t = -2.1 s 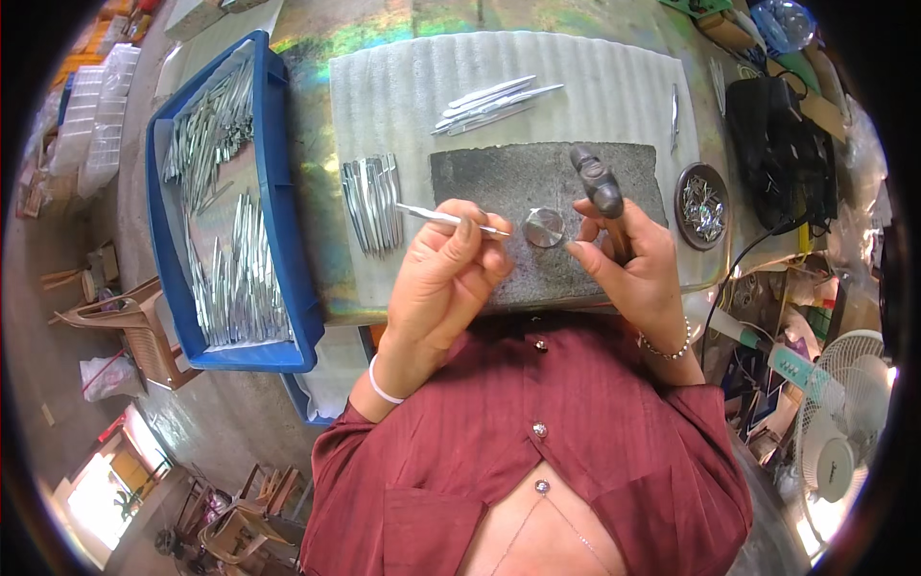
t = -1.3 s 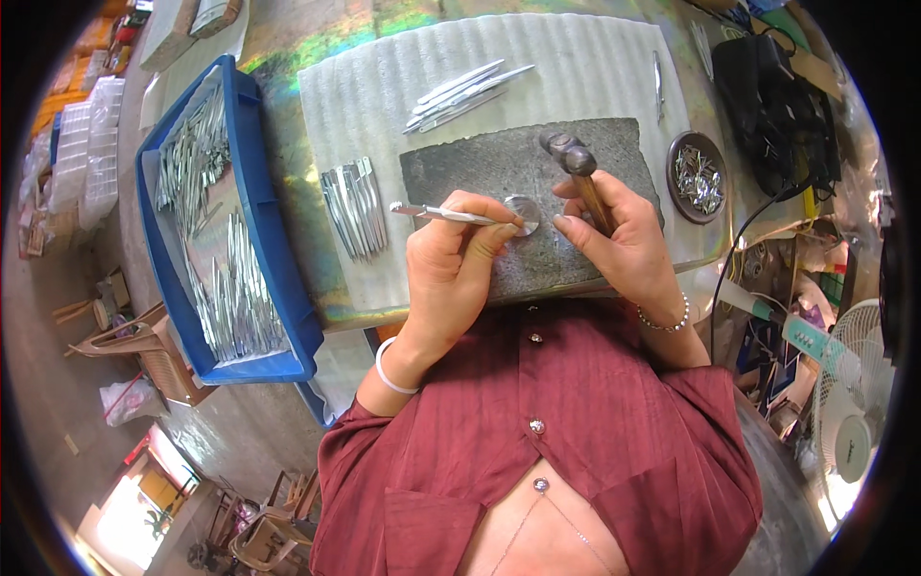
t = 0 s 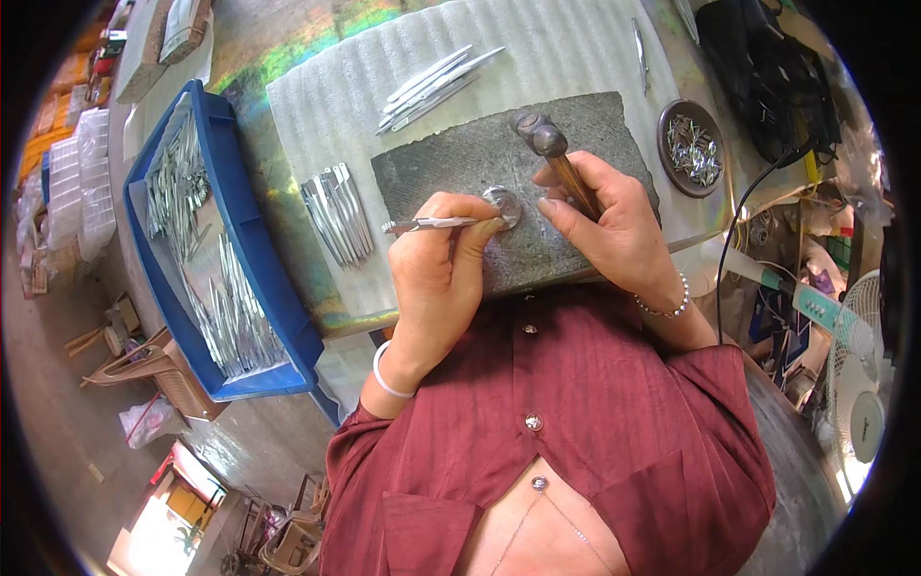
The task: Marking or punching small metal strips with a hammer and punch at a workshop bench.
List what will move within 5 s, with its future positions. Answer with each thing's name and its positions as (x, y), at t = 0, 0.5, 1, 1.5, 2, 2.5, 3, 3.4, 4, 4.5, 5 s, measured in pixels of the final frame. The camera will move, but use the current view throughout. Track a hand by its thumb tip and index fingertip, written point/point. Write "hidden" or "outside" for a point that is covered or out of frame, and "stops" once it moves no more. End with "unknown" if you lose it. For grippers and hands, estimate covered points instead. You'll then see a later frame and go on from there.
ball-peen hammer with wooden handle: (570, 166) (572, 165) (598, 167) (468, 418) (396, 487) (448, 492) (572, 413) (555, 237) (539, 174) (544, 162) (544, 162)
tapered silver metal strip: (442, 223) (438, 215) (501, 255) (522, 240) (532, 237) (528, 229) (532, 229) (374, 207) (399, 194) (443, 203) (450, 240)
silver metal strip with thumbscrew: (640, 56) (640, 56) (640, 56) (640, 56) (640, 56) (640, 56) (640, 56) (640, 56) (640, 56) (635, 49) (676, 75)
left hand: (493, 220)/(489, 216) (491, 219)/(489, 214) (488, 232)/(505, 219) (522, 249)/(521, 223) (500, 237)/(511, 222) (504, 232)/(514, 223) (504, 232)/(513, 224) (400, 208)/(432, 211) (442, 211)/(464, 209) (480, 231)/(468, 192) (455, 242)/(480, 220)

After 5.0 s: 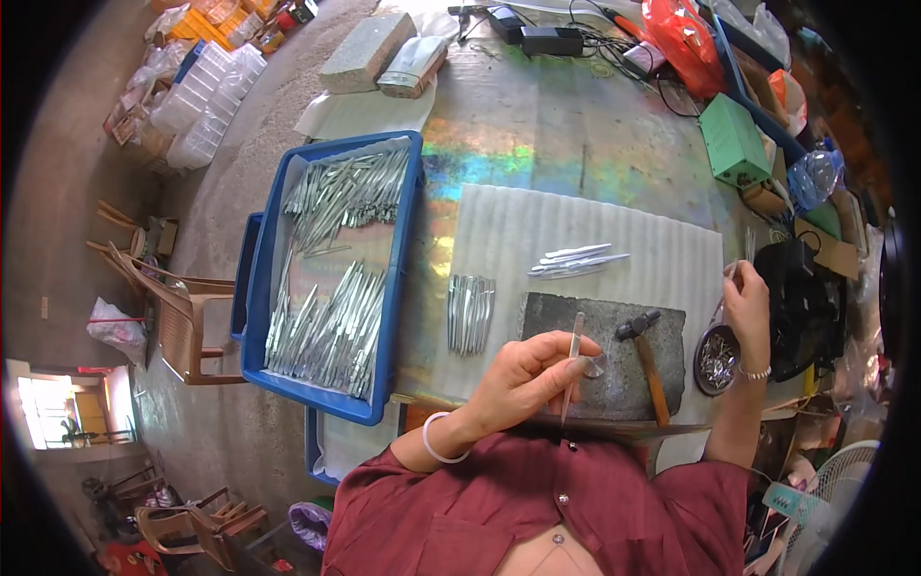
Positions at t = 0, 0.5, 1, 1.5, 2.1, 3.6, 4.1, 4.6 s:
tapered silver metal strip: (573, 360) (606, 365) (611, 375) (613, 378) (596, 399) (605, 404) (596, 408) (589, 410)
silver metal strip with thumbscrew: (722, 300) (612, 393) (626, 371) (627, 376) (599, 406) (612, 408) (604, 412) (596, 414)
left hand: (578, 362)/(593, 356) (599, 379)/(605, 360) (602, 391)/(603, 381) (602, 396)/(604, 384) (602, 392)/(592, 391) (627, 385)/(615, 389) (617, 387)/(599, 391) (607, 388)/(593, 392)
right hand: (729, 285)/(732, 278) (620, 383)/(618, 372) (616, 380)/(628, 366) (615, 384)/(628, 370) (613, 357)/(622, 369) (635, 346)/(635, 365) (627, 347)/(627, 369) (618, 349)/(618, 371)

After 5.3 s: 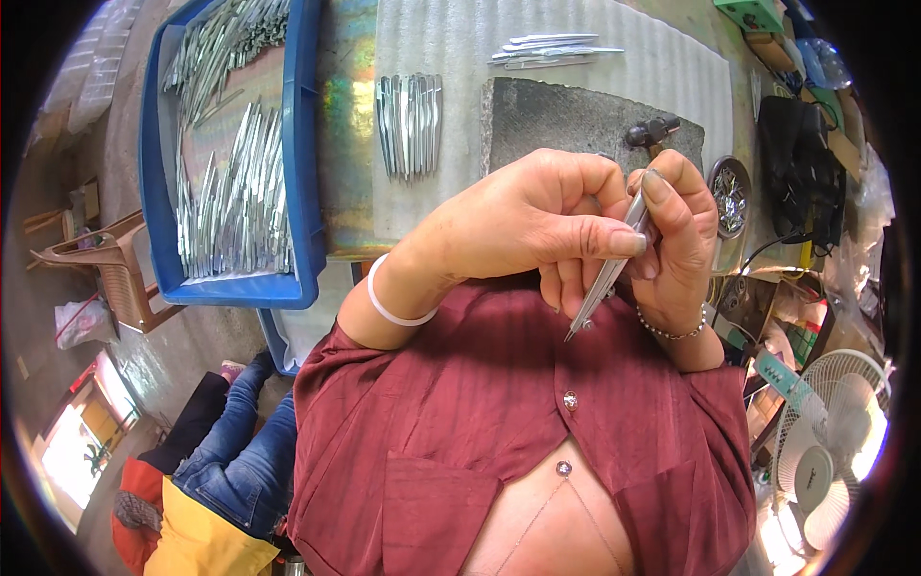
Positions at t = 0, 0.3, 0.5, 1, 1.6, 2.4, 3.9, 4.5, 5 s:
ball-peen hammer with wooden handle: (655, 143) (655, 143) (655, 143) (655, 143) (655, 143) (655, 143) (675, 177) (675, 178) (704, 164)
tapered silver metal strip: (609, 259) (597, 254) (580, 250) (540, 256) (506, 259) (558, 172) (551, 149) stops
silver metal strip with thumbscrew: (617, 264) (607, 258) (591, 253) (551, 259) (517, 259) (714, 108) (705, 94) stops
left hand: (637, 236)/(614, 240) (620, 221)/(601, 229) (601, 213)/(583, 227) (546, 218)/(541, 232) (499, 211)/(503, 227) (566, 198)/(555, 170) (582, 174)/(583, 168) stops
right hand: (657, 174)/(654, 198) (638, 160)/(641, 192) (616, 153)/(622, 188) (564, 156)/(577, 189) (508, 157)/(523, 186) (711, 66)/(713, 71) (674, 210)/(680, 180) (671, 207)/(677, 179) (686, 200)/(684, 174)

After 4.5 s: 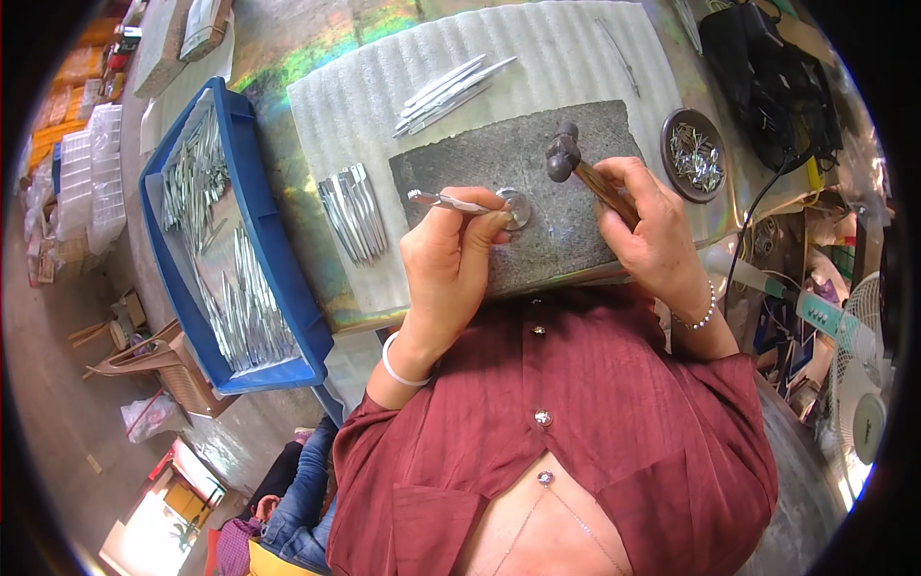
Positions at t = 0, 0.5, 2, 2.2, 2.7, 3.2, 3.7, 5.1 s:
ball-peen hammer with wooden handle: (591, 177) (600, 156) (526, 284) (524, 273) (586, 291) (583, 277) (684, 209) (583, 136)
tapered silver metal strip: (456, 204) (456, 204) hidden (525, 213) (541, 231) (535, 227) (437, 213) (494, 206)
silver metal strip with thumbscrew: (620, 59) (620, 59) (620, 59) (620, 59) (620, 59) (620, 59) (620, 59) (643, 152)
left hand: (495, 211)/(494, 204) (497, 213)/(495, 207) (518, 242)/(531, 217) (526, 239)/(536, 219) (516, 230)/(525, 218) (515, 232)/(524, 220) (496, 233)/(500, 227) (497, 227)/(515, 203)
right hand: (610, 203)/(604, 172) (606, 198)/(599, 168) (543, 270)/(539, 252) (542, 269)/(537, 255) (661, 314)/(641, 248) (633, 316)/(621, 251) (686, 260)/(681, 201) (642, 118)/(639, 126)

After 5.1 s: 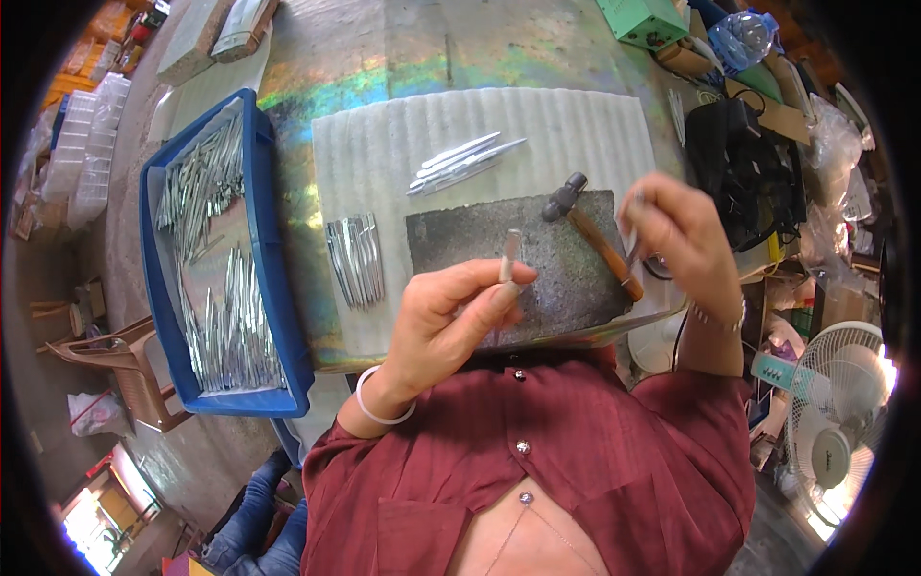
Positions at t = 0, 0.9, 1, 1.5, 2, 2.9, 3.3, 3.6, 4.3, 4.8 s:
tapered silver metal strip: (507, 274) (529, 293) (528, 293) (526, 325) (536, 344) (532, 297) (490, 253) (477, 267) (513, 333) (505, 347)
silver metal strip with thumbscrew: (632, 242) (545, 290) (544, 288) (533, 331) (544, 347) (559, 294) (591, 237) (607, 204) (631, 152) (631, 152)
left hand: (508, 292)/(524, 273) (526, 323)/(526, 305) (525, 324)/(525, 307) (542, 298)/(527, 303) (559, 316)/(538, 323) (543, 285)/(532, 291) (516, 283)/(499, 263) (466, 259)/(454, 249) (506, 360)/(502, 345) (508, 363)/(506, 346)
right hand: (634, 214)/(629, 218) (529, 303)/(542, 291) (529, 302)/(542, 292) (537, 253)/(548, 272) (557, 263)/(565, 285) (582, 218)/(581, 236) (650, 110)/(654, 104) (631, 135)/(639, 120) (513, 328)/(506, 320) (498, 317)/(499, 317)

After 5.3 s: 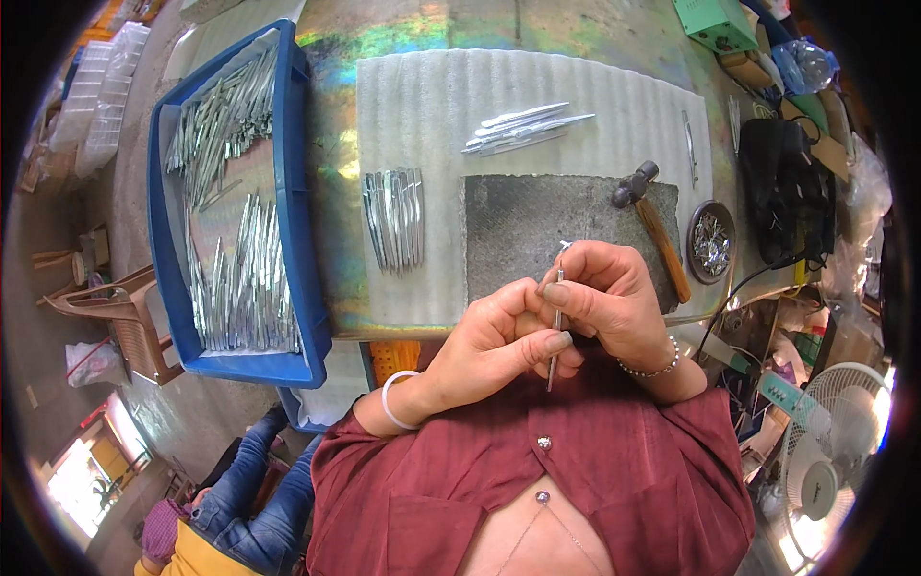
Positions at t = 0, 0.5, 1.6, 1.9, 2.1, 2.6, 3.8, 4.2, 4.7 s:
tapered silver metal strip: (557, 325) (567, 341) (600, 323) (596, 326) (594, 325) (590, 325) (582, 319) (511, 288) (382, 202)
left hand: (559, 335)/(558, 324) (569, 349)/(573, 327) (592, 341)/(602, 271) (588, 340)/(600, 284) (588, 339)/(598, 300) (592, 344)/(594, 308) (580, 330)/(580, 312) (485, 295)/(508, 265) (396, 217)/(380, 197)
right hand: (553, 287)/(554, 292) (571, 303)/(558, 301) (606, 281)/(583, 256) (599, 283)/(582, 267) (593, 292)/(583, 277) (589, 295)/(576, 277) (577, 288)/(571, 278) (568, 295)/(565, 271) (645, 281)/(652, 241)

